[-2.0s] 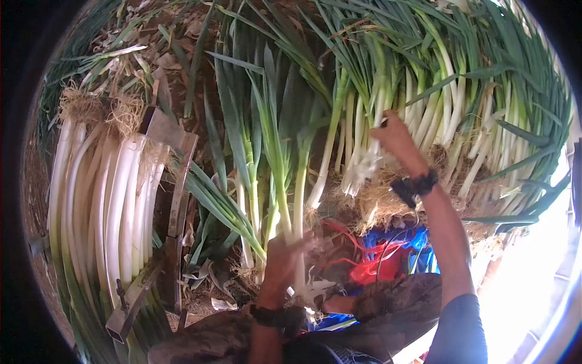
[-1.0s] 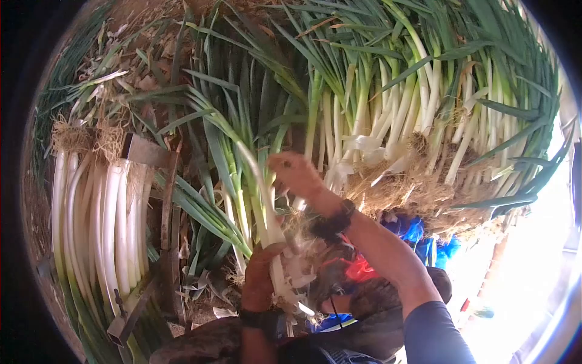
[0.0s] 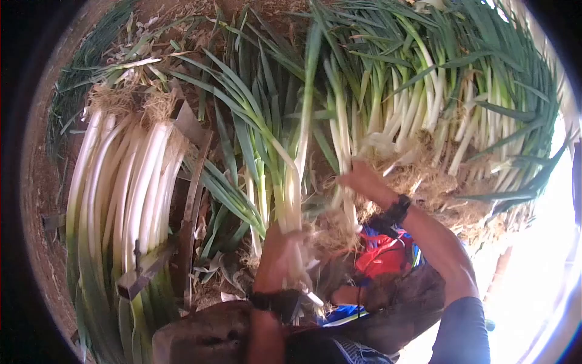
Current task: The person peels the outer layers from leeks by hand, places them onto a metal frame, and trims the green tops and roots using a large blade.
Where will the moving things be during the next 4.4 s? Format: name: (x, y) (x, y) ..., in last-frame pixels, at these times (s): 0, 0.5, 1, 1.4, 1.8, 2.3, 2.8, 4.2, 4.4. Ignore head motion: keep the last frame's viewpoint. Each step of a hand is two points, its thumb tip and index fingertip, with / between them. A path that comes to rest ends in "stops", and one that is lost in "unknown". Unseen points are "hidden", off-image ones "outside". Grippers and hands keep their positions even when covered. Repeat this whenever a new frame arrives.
bunch of leeks: (289, 182) (316, 221) (343, 274) (321, 295) (339, 350) (466, 335) (516, 350) (432, 321) (432, 321)
left hand: (305, 233)/(302, 224) (327, 264)/(328, 257) (338, 320)/(328, 306) (328, 329)/(330, 320) outside/(347, 363) unknown
right hand: (337, 179)/(346, 169) (321, 269)/(316, 252) (372, 319)/(368, 302) (337, 322)/(328, 310) (326, 344)/(319, 363) (432, 353)/(472, 321) unknown

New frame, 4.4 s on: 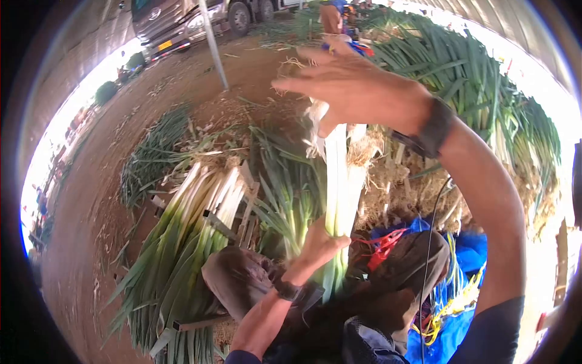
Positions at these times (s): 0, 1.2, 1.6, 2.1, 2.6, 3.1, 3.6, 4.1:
bunch of leeks: (342, 196) (338, 233) (345, 231) (340, 232) (334, 234) (328, 229) (336, 185) (340, 190)
left hand: (345, 236)/(342, 225) (339, 271)/(340, 244) (342, 284)/(346, 255) (338, 279)/(341, 252) (336, 282)/(342, 259) (335, 267)/(337, 238) (355, 223)/(352, 206) (351, 229)/(346, 206)
right hand: (326, 110)/(298, 85) (429, 96)/(421, 75) (387, 135)/(361, 113) (429, 45)/(423, 45) (386, 156)/(363, 128) (399, 161)/(398, 136) (328, 192)/(324, 170) (341, 182)/(346, 174)

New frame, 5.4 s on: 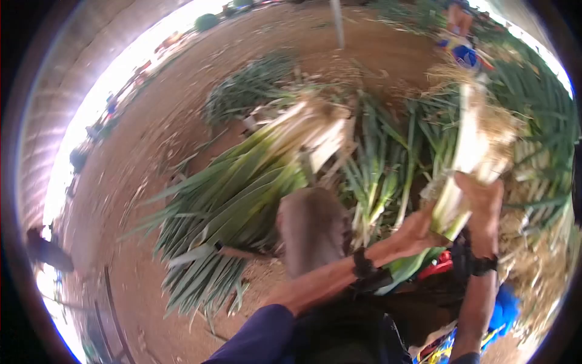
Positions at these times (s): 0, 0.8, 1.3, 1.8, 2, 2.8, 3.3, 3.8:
bunch of leeks: (457, 196) (462, 208) (442, 133) (301, 102) (115, 128) (278, 147) (274, 146) (294, 140)
left hand: (444, 240)/(448, 197) (437, 250)/(438, 234) (463, 187)/(415, 114) unknown
right hand: (463, 178)/(458, 173) (480, 175)/(470, 141) (507, 121)/(487, 74) unknown

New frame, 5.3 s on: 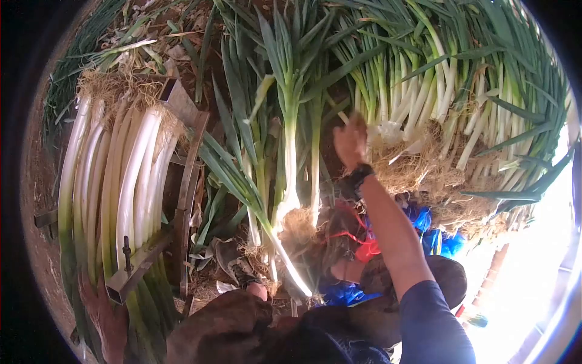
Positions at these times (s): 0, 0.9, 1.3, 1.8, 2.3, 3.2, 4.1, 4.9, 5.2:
bunch of leeks: (377, 96) (360, 101) (351, 101) (315, 155) (351, 276) (466, 362) outside hidden hidden
left hand: (114, 302)/(94, 273) (112, 289)/(89, 263) (115, 294)/(93, 269) (118, 307)/(96, 273) outside outside/(458, 358) outside/(423, 349) unknown
right hand: (338, 127)/(357, 112) (348, 106)/(358, 106) (339, 116)/(350, 113) (299, 170)/(301, 172) (328, 288)/(333, 290) outside unknown

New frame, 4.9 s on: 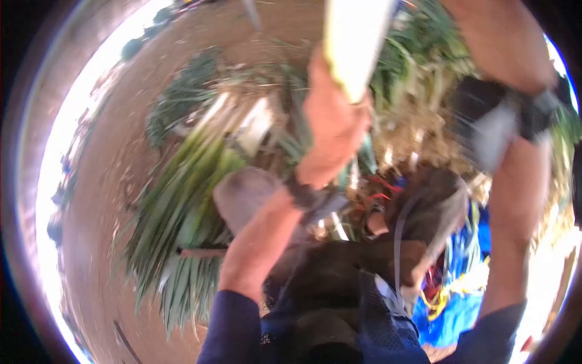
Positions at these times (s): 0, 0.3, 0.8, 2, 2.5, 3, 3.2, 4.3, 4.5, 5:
bunch of leeks: (353, 59) (237, 13) (151, 144) (200, 166) (199, 153) (199, 153) (199, 153) (199, 153) (199, 153) hidden
bunch of leeks: (308, 154) (308, 154) (308, 154) (308, 154) (308, 154) (316, 147) (312, 151) (318, 148) (324, 147) (375, 189)

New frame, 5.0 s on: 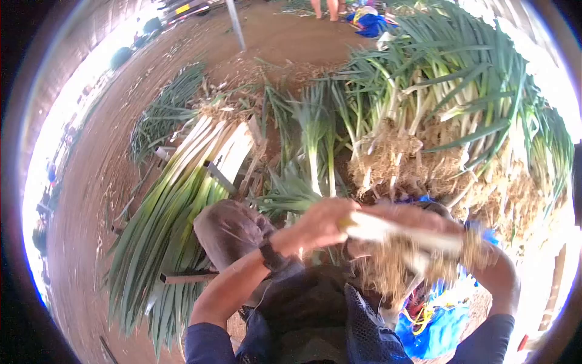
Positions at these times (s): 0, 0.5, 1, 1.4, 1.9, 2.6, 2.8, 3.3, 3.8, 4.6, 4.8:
bunch of leeks: (350, 223) (341, 166) (283, 124) (351, 101) (328, 125) (353, 150) (354, 139) (360, 139) (367, 146) (174, 30) (108, 110)
left hand: (352, 234)/(359, 216) (347, 185)/(347, 155) (301, 140)/(290, 116) (366, 129)/(344, 81) (334, 144)/(331, 115) (337, 162)/(343, 144) (336, 141)/(340, 116) (346, 159)/(354, 140) (355, 176)/(359, 154) (131, 52)/(126, 3) (83, 141)/(80, 114)
right hand: (375, 218)/(357, 226) (383, 193)/(373, 186) (461, 244)/(462, 196) (327, 58)/(349, 44) (343, 23)/(334, 19) (390, 35)/(370, 26) (403, 49)/(382, 23) (379, 49)/(356, 2) (386, 44)/(363, 38) unknown

